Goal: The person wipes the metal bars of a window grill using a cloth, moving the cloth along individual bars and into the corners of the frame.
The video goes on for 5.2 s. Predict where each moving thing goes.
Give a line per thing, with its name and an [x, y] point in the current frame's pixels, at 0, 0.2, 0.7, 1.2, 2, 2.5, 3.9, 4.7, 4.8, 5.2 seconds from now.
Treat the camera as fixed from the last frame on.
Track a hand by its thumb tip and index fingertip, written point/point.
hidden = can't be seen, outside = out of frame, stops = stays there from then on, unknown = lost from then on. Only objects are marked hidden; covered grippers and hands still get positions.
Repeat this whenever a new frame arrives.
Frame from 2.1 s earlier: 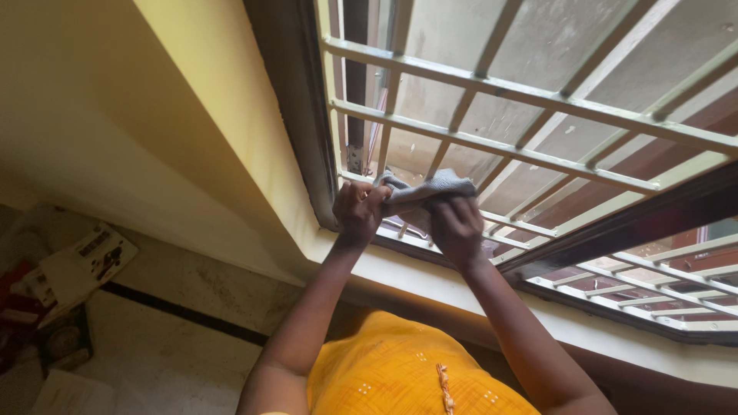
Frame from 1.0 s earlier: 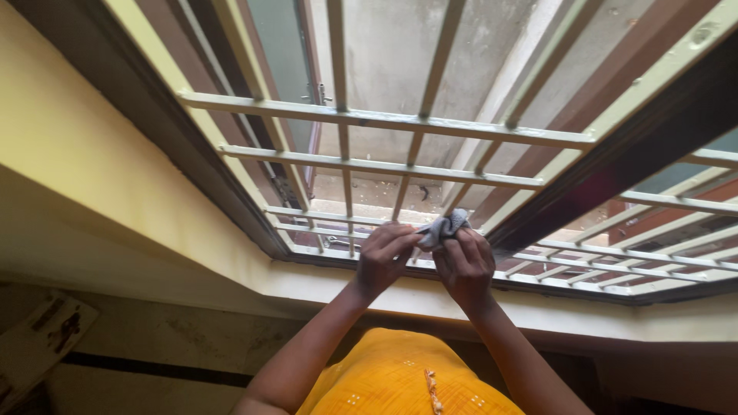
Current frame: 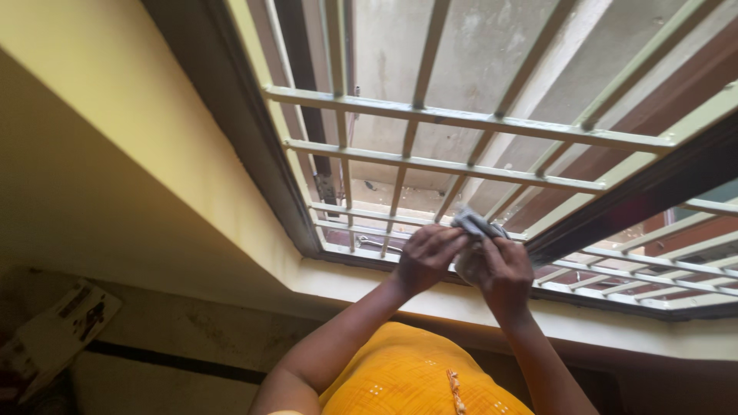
grey cloth: [474, 237] [506, 247] [391, 220] [370, 210] [454, 259] [335, 229] [402, 247] [396, 240] [426, 245] [477, 267]
left hand: [453, 244]/[465, 235] [486, 255]/[501, 246] [352, 231]/[356, 222] [354, 218]/[357, 209] [420, 262]/[433, 252] [311, 233]/[317, 223] [390, 249]/[402, 240] [376, 243]/[383, 235] [402, 248]/[411, 242] [457, 265]/[470, 257]
right hand: [477, 253]/[483, 238] [511, 262]/[518, 246] [392, 239]/[399, 225] [379, 235]/[375, 214] [449, 270]/[451, 256] [347, 245]/[335, 225] [411, 258]/[411, 240] [399, 257]/[397, 240] [423, 264]/[424, 246] [476, 278]/[477, 259]

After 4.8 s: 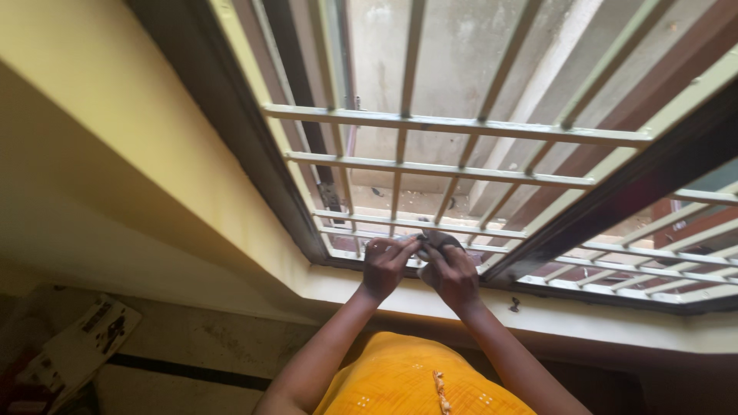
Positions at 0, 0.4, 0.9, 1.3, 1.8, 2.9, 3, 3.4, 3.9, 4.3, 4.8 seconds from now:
grey cloth: [429, 246] [483, 263] [394, 240] [331, 236] [421, 247] [323, 223] [313, 226] [401, 242] [470, 260] [458, 268] [402, 258]
left hand: [406, 250]/[414, 243] [462, 263]/[475, 254] [381, 243]/[388, 234] [318, 240]/[321, 229] [402, 247]/[406, 240] [308, 232]/[312, 220] [312, 236]/[314, 220] [392, 263]/[399, 242] [452, 276]/[471, 262] [436, 278]/[449, 269] [365, 261]/[376, 253]
right hand: [428, 264]/[427, 246] [484, 275]/[482, 255] [399, 252]/[398, 233] [343, 243]/[334, 228] [425, 264]/[426, 249] [329, 238]/[324, 225] [331, 239]/[325, 227] [408, 264]/[403, 245] [470, 281]/[473, 265] [465, 277]/[464, 260] [404, 270]/[404, 251]

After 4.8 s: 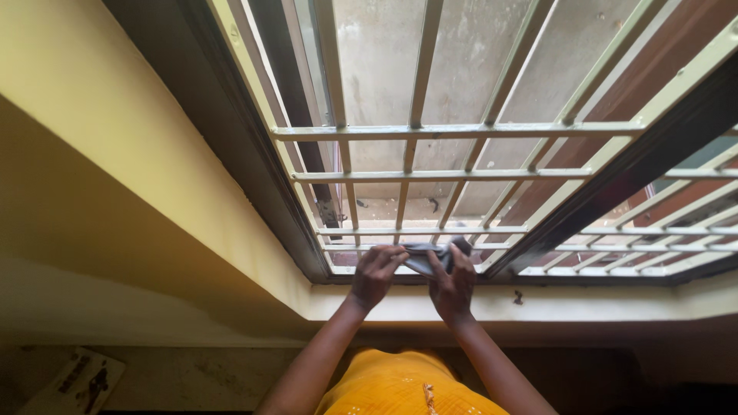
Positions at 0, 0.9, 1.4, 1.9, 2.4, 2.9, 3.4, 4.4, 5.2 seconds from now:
grey cloth: [431, 257] [427, 252] [460, 270] [438, 259] [454, 254] [459, 260] [446, 272] [427, 266] [416, 270]
left hand: [396, 262]/[407, 254] [399, 252]/[406, 246] [443, 270]/[449, 263] [419, 262]/[417, 256] [457, 269]/[447, 246] [465, 274]/[455, 254] [444, 283]/[435, 262] [436, 273]/[433, 265] [413, 263]/[410, 264]
right hand: [433, 268]/[433, 250] [444, 266]/[435, 253] [462, 289]/[458, 269] [451, 273]/[453, 256] [445, 275]/[448, 263] [454, 279]/[452, 274] [447, 293]/[448, 283] [425, 296]/[428, 270] [427, 298]/[432, 265]

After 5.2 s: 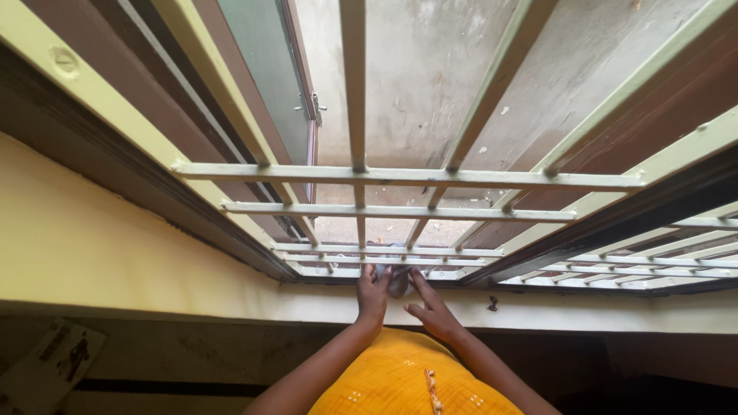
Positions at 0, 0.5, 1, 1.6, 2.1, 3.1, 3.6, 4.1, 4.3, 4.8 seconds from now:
grey cloth: [395, 277] [403, 268] [390, 291] [364, 259] [366, 263] [336, 286] [338, 259] [339, 260] [342, 261] [319, 276]
left hand: [392, 269]/[388, 270] [395, 268]/[390, 274] [376, 292]/[374, 286] [360, 272]/[359, 257] [372, 281]/[362, 263] [340, 283]/[329, 273] [345, 268]/[347, 258] [352, 274]/[355, 266] [349, 270]/[351, 260] [323, 287]/[308, 280]
right hand: [406, 307]/[413, 269] [400, 297]/[403, 267] [404, 283]/[401, 287] [379, 290]/[377, 258] [381, 299]/[378, 259] [357, 289]/[354, 268] [356, 288]/[355, 252] [360, 292]/[359, 255] [359, 287]/[360, 252] [344, 301]/[336, 266]

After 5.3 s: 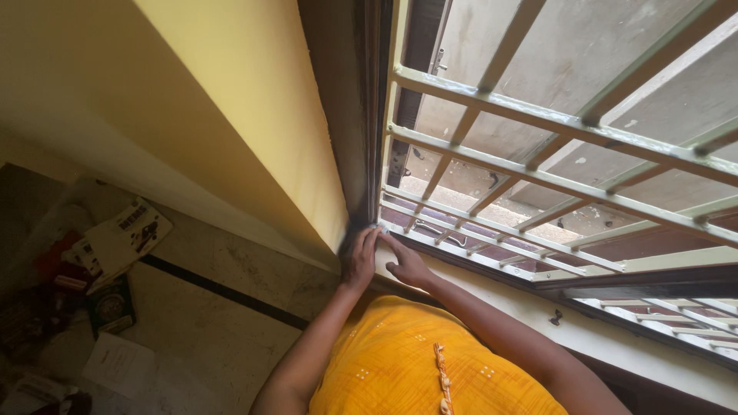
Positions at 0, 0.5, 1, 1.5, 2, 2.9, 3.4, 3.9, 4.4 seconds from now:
grey cloth: [352, 236] [409, 273] [382, 232] [384, 229] [409, 233] [431, 241] [436, 245] [467, 259] [464, 243]
left hand: [373, 241]/[377, 228] [410, 278]/[405, 255] [378, 240]/[373, 229] [381, 246]/[383, 229] [405, 246]/[402, 227] [421, 262]/[425, 255] [430, 261]/[431, 238] [443, 270]/[445, 258] [435, 259]/[439, 230]
right hand: [387, 265]/[383, 229] [433, 270]/[423, 261] [392, 276]/[382, 249] [394, 269]/[387, 244] [416, 260]/[413, 237] [426, 270]/[428, 249] [432, 261]/[433, 232] [448, 271]/[448, 252] [448, 254]/[454, 234]

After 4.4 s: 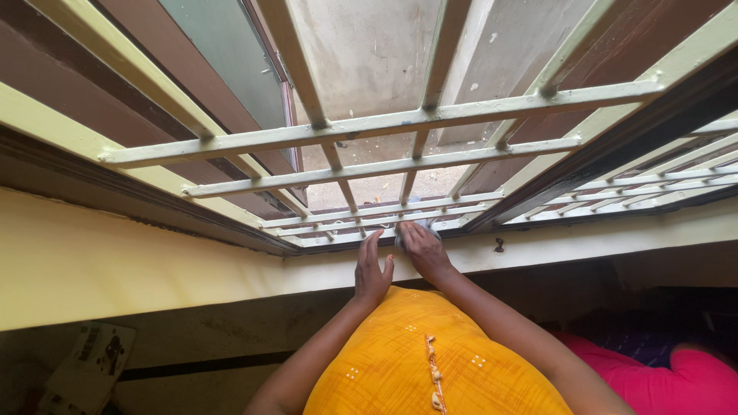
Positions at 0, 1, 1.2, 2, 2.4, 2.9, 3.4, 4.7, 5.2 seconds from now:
grey cloth: [417, 227] [434, 231] [442, 247] [487, 233] [494, 242] [495, 229] [545, 264] [518, 214] [524, 215]
left hand: [392, 258]/[382, 230] [387, 260]/[385, 231] [386, 256]/[376, 231] [367, 248]/[348, 223] [364, 244]/[346, 221] [365, 243]/[347, 221] [367, 242]/[352, 222] [360, 241]/[349, 224] [359, 243]/[349, 226]
right hand: [408, 244]/[404, 222] [446, 239]/[436, 223] [460, 264]/[448, 247] [464, 252]/[466, 237] [502, 259]/[503, 243] [494, 232]/[502, 213] [548, 268]/[567, 258] [522, 211]/[540, 188] [535, 200]/[535, 199]

